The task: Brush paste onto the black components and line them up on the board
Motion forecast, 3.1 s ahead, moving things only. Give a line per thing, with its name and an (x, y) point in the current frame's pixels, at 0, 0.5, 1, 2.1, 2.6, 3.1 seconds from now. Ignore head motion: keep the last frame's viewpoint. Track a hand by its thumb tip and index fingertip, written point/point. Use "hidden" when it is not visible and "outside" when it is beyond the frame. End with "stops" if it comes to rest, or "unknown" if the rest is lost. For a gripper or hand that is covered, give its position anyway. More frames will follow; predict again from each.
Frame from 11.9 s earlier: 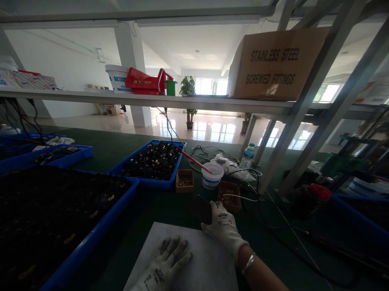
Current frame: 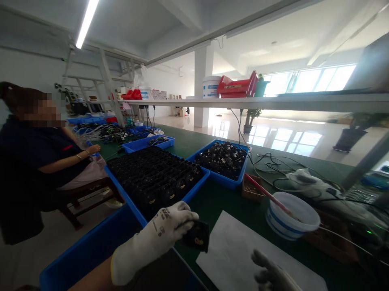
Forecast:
black component with brass insert: (196, 235) (246, 266) (241, 277) (253, 251) (255, 257) (266, 241)
red-handled brush: (269, 196) (269, 196) (269, 196) (269, 196) (300, 183) (349, 205)
left hand: (191, 221)/(198, 221) (245, 283)/(231, 225) outside/(237, 254) (261, 268)/(242, 222) (263, 273)/(250, 233) (273, 255)/(254, 216)

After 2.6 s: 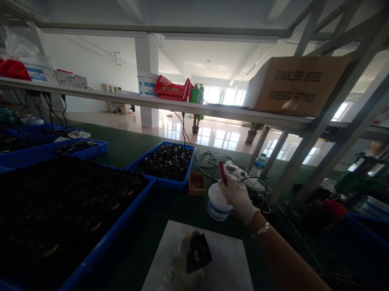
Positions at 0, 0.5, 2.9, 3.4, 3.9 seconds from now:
black component with brass insert: (198, 252) (204, 234) (211, 226) (213, 225) (219, 237)
red-handled brush: (224, 175) (247, 185) hidden hidden (241, 248)
left hand: (203, 265)/(195, 230) (209, 245)/(196, 214) (216, 235)/(208, 211) (218, 238)/(208, 210) (221, 261)/(216, 216)
right hand: (219, 181)/(219, 184) (237, 181)/(234, 187) unknown

